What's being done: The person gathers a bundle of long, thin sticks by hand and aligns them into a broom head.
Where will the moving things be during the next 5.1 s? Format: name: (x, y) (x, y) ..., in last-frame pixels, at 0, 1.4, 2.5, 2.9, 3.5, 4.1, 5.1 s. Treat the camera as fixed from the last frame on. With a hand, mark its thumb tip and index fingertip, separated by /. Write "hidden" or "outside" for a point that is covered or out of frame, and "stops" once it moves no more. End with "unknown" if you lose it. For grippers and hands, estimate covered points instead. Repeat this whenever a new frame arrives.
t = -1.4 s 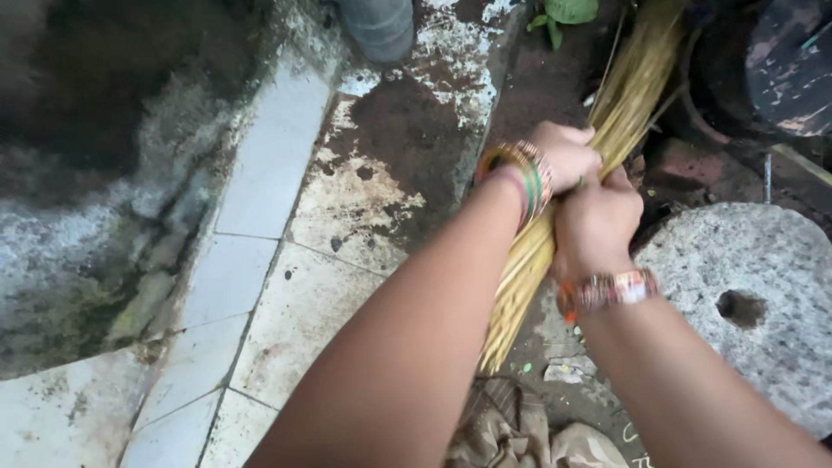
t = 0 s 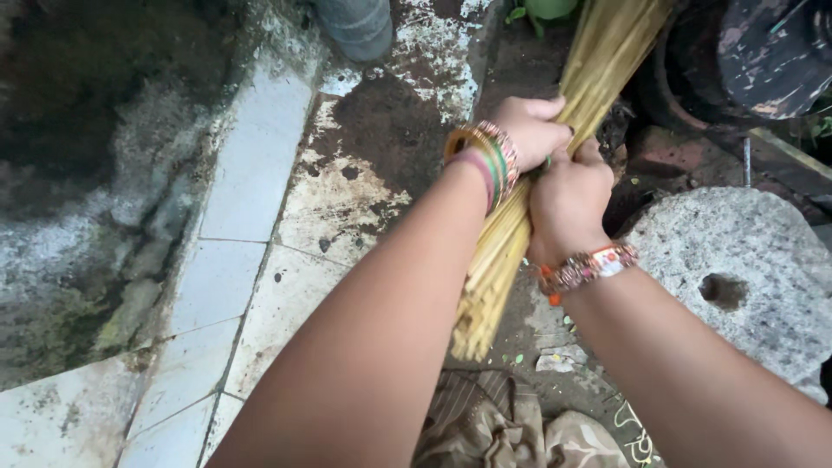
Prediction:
straw-colored stick broom: (566, 146) (516, 250) (483, 401) (443, 419) (425, 424) (384, 430) (353, 393)
left hand: (564, 135)/(560, 101) (527, 244)/(509, 201) (497, 382)/(485, 346) (456, 405)/(448, 375) (432, 427)/(436, 392) (410, 446)/(373, 364) (360, 380)/(358, 358)
right hand: (560, 140)/(558, 119) (518, 262)/(513, 234) (476, 419)/(474, 378) (425, 449)/(423, 406) (393, 462)/(399, 426) outside/(381, 428) (344, 419)/(340, 381)

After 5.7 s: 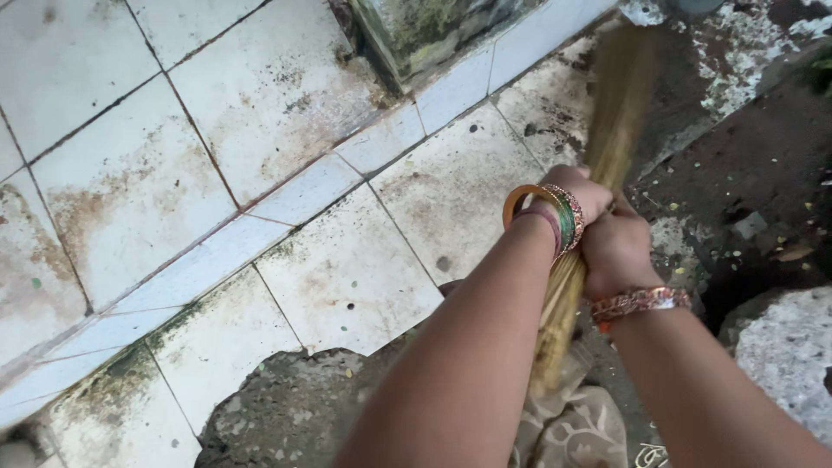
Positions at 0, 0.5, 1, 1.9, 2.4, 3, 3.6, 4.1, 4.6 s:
straw-colored stick broom: (591, 208) (610, 208) (624, 225) (607, 231) (591, 259) (550, 258) (530, 258) (483, 258) (509, 233)
left hand: (606, 201)/(607, 191) (627, 196)/(626, 177) (641, 222)/(631, 204) (614, 238)/(615, 210) (585, 274)/(593, 242) (542, 267)/(548, 249) (531, 269)/(542, 240) (491, 282)/(485, 245) (523, 216)/(510, 188)
right hand: (589, 205)/(590, 178) (609, 199)/(608, 175) (628, 224)/(627, 199) (593, 236)/(600, 217) (566, 266)/(596, 254) (546, 264)/(532, 252) (505, 272)/(541, 256) (454, 260)/(469, 253) (504, 223)/(506, 212)

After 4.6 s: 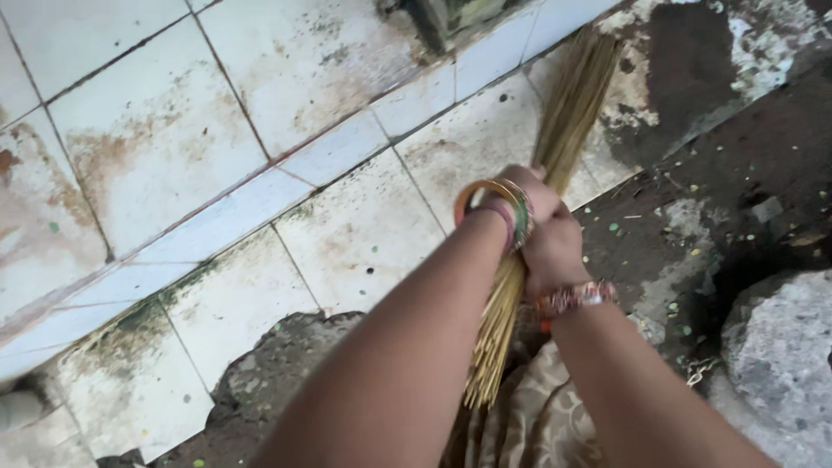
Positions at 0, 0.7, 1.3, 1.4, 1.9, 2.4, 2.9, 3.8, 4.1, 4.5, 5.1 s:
straw-colored stick broom: (539, 214) (648, 183) (688, 180) (706, 190) (778, 194) (752, 179) (784, 133) (801, 84) (820, 65) outside (797, 77)
left hand: (556, 198)/(543, 168) (664, 171)/(656, 145) (704, 177)/(688, 165) (718, 189)/(706, 168) (775, 197)/(775, 171) (768, 167)/(757, 153) (795, 135)/(771, 123) (801, 105)/(787, 77) outside/(816, 91) outside/(828, 38) (818, 59)/(817, 34)
right hand: (539, 203)/(540, 192) (651, 177)/(652, 155) (688, 179)/(692, 158) (716, 186)/(719, 170) (757, 191)/(767, 181) (768, 173)/(758, 158) (800, 150)/(773, 146) (811, 80)/outside (785, 88)/(821, 81) outside (802, 69)/(786, 69)

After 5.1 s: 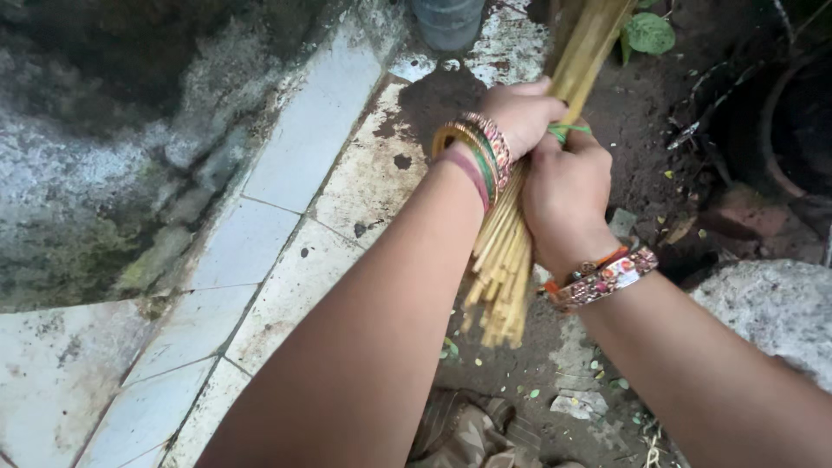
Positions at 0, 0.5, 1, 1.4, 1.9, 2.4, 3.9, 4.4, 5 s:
straw-colored stick broom: (553, 130) (564, 156) (605, 176) (647, 188) (642, 228) (628, 307) (504, 382) (478, 377) (457, 392)
left hand: (560, 108)/(550, 83) (563, 150)/(556, 119) (609, 168)/(608, 144) (650, 177)/(648, 158) (652, 211)/(642, 197) (646, 306)/(629, 261) (515, 393)/(499, 365) (490, 369)/(474, 355) (464, 393)/(451, 374)
right hand: (543, 134)/(537, 133) (559, 168)/(571, 156) (598, 190)/(597, 177) (636, 199)/(629, 195) (634, 237)/(623, 229) (633, 308)/(603, 313) (497, 400)/(479, 390) (472, 384)/(464, 386) (442, 417)/(441, 406)

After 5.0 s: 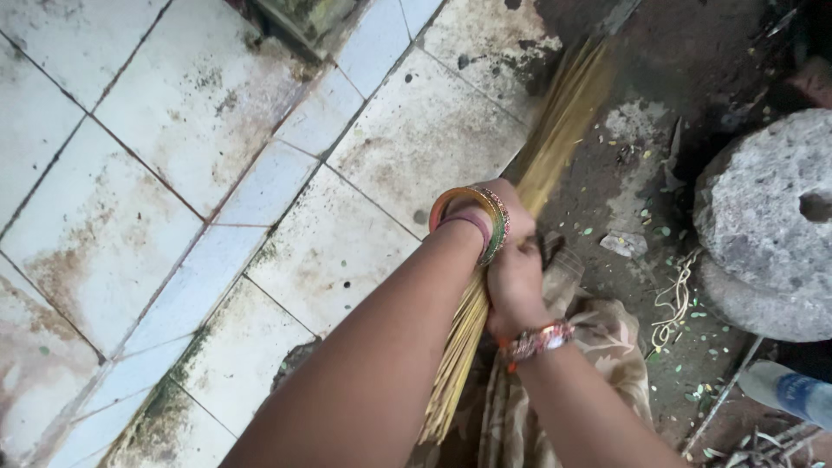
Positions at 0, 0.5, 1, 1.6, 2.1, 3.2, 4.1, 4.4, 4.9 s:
straw-colored stick broom: (517, 227) (548, 247) (545, 253) (548, 225) (575, 210) (634, 199) (632, 229) (593, 245) (586, 244)
left hand: (524, 230)/(510, 219) (546, 269)/(544, 235) (540, 279)/(536, 250) (556, 231)/(545, 191) (599, 214)/(584, 174) (664, 142)/(610, 136) (632, 161)/(564, 154) (578, 195)/(520, 196) (579, 191)/(530, 186)
right hand: (505, 238)/(501, 236) (521, 259)/(520, 254) (510, 265)/(503, 270) (529, 235)/(531, 232) (561, 213)/(572, 207) (629, 215)/(640, 179) (621, 219)/(615, 198) (577, 225)/(566, 199) (576, 223)/(576, 198)

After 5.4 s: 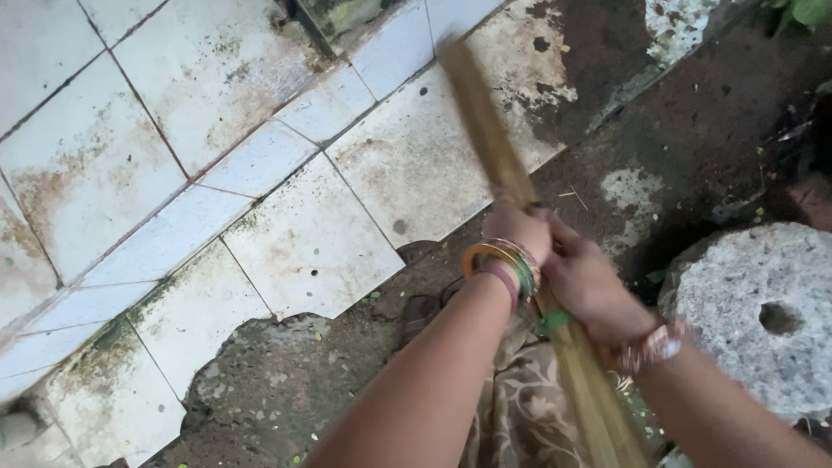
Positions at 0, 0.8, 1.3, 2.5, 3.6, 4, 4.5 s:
straw-colored stick broom: (539, 266) (538, 253) (544, 187) (566, 157) (554, 108) (567, 153) (587, 198)
left hand: (539, 212)/(515, 202) (571, 211)/(565, 201) (574, 143)/(544, 113) (586, 142)/(577, 132) (566, 93)/(564, 99) (577, 141)/(575, 120) (591, 192)/(587, 164)
right hand: (536, 248)/(540, 216) (546, 221)/(549, 208) (546, 176)/(547, 152) (578, 152)/(572, 135) (561, 92)/(544, 85) (575, 144)/(571, 127) (603, 190)/(583, 173)

